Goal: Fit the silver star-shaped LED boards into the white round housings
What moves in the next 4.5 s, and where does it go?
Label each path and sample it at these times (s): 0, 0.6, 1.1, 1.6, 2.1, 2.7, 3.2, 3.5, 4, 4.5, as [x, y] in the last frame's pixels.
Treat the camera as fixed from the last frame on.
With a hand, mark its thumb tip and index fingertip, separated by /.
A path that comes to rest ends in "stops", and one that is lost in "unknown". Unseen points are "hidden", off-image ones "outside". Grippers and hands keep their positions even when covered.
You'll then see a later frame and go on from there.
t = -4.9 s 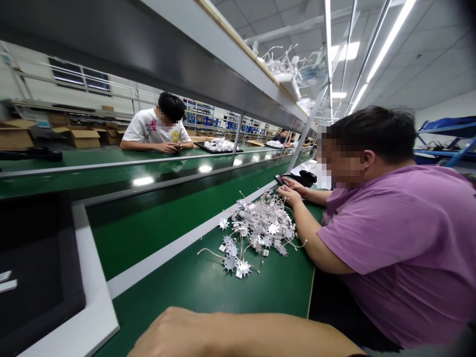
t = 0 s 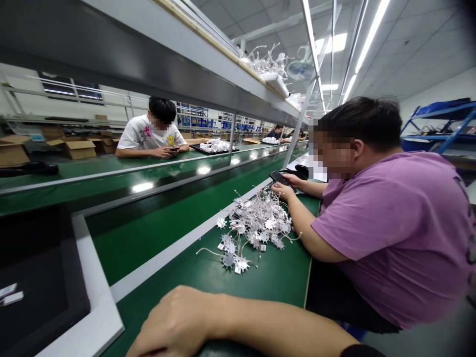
black smartphone: [281, 180] [281, 180] [265, 183] [171, 275] outside outside outside outside stops
right hand: outside [258, 183]/[268, 168] [269, 200]/[281, 171] [189, 290]/[194, 227] outside/[74, 333] outside/[101, 303] outside/[104, 305] outside/[99, 309] outside/[100, 307] [98, 355]/[101, 306]

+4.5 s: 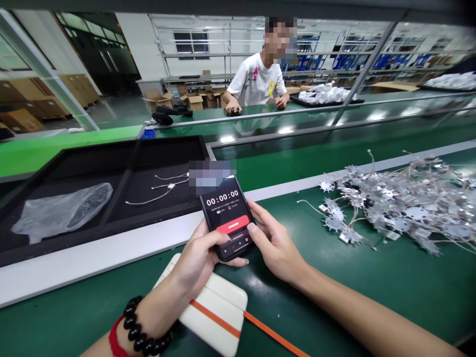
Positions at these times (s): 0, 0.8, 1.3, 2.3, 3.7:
black smartphone: [227, 212] [226, 212] [226, 212] [228, 211] [218, 311]
left hand: [233, 236]/[232, 211] [234, 235]/[231, 209] [234, 235]/[232, 209] [236, 235]/[237, 212] [202, 350]/[250, 274]
right hand: [248, 223]/[240, 198] [246, 221]/[238, 198] [246, 221]/[238, 198] [234, 244]/[238, 198] outside

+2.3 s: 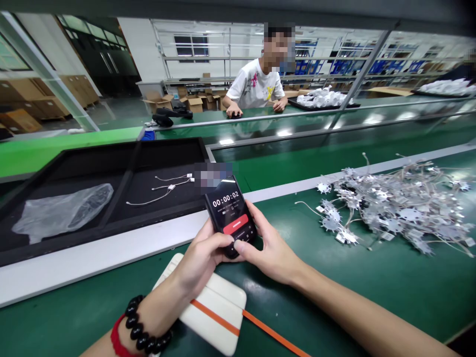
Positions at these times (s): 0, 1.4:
black smartphone: [228, 211] [217, 304]
left hand: [236, 235]/[236, 212] [201, 349]/[249, 273]
right hand: [233, 243]/[237, 199] outside

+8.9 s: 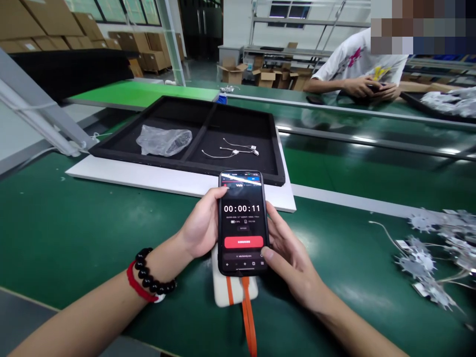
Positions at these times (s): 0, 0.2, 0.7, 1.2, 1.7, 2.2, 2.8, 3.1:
black smartphone: [242, 223] [243, 223] [249, 222] stops
left hand: [226, 189]/[246, 191] [228, 190]/[247, 191] [233, 191]/[255, 190] [242, 223]/[254, 193] [240, 233]/[253, 190] [238, 231]/[249, 187] [238, 234]/[249, 191] [241, 238]/[252, 190]
right hand: [264, 245]/[267, 200] [262, 247]/[267, 199] [241, 251]/[268, 199] [252, 249]/[273, 200] [238, 258]/[272, 197] [271, 242]/[278, 198] [274, 231]/[273, 197] [268, 214]/[271, 196]

